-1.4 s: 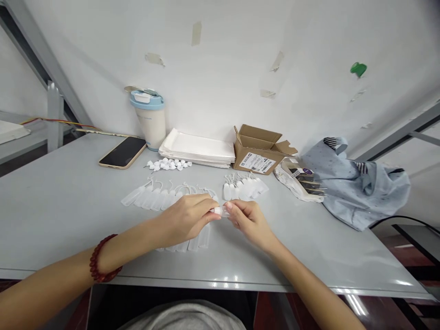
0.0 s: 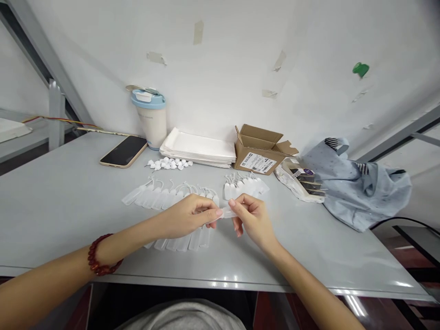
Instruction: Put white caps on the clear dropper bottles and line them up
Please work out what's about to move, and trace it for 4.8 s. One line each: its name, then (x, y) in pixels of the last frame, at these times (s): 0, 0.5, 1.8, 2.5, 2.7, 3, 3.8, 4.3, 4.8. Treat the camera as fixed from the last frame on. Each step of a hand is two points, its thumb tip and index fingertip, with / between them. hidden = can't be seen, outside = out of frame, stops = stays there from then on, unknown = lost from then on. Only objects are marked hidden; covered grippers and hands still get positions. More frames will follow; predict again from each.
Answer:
clear dropper bottle with white cap: (228, 212) (224, 211) (260, 186) stops
left hand: (224, 212)/(213, 228) (221, 205)/(215, 225) (176, 167)/(179, 164) (181, 174)/(187, 172) (182, 174)/(186, 177) (182, 175)/(184, 178) stops
right hand: (229, 198)/(235, 213) (227, 215)/(219, 209) (265, 178)/(265, 184) (207, 228)/(220, 241) (204, 229)/(218, 238) (209, 223)/(207, 217) (214, 219)/(211, 217) (210, 219)/(205, 217) (214, 223)/(206, 220)

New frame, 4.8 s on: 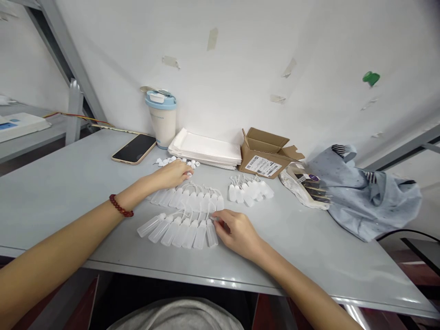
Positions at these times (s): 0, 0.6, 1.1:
small white cap: (189, 175) (204, 178) hidden
left hand: (189, 175)/(189, 179) (209, 179)/(206, 183) (203, 241)/(209, 245)
right hand: (218, 223)/(210, 219) (220, 217)/(216, 218) (226, 209)/(223, 212)

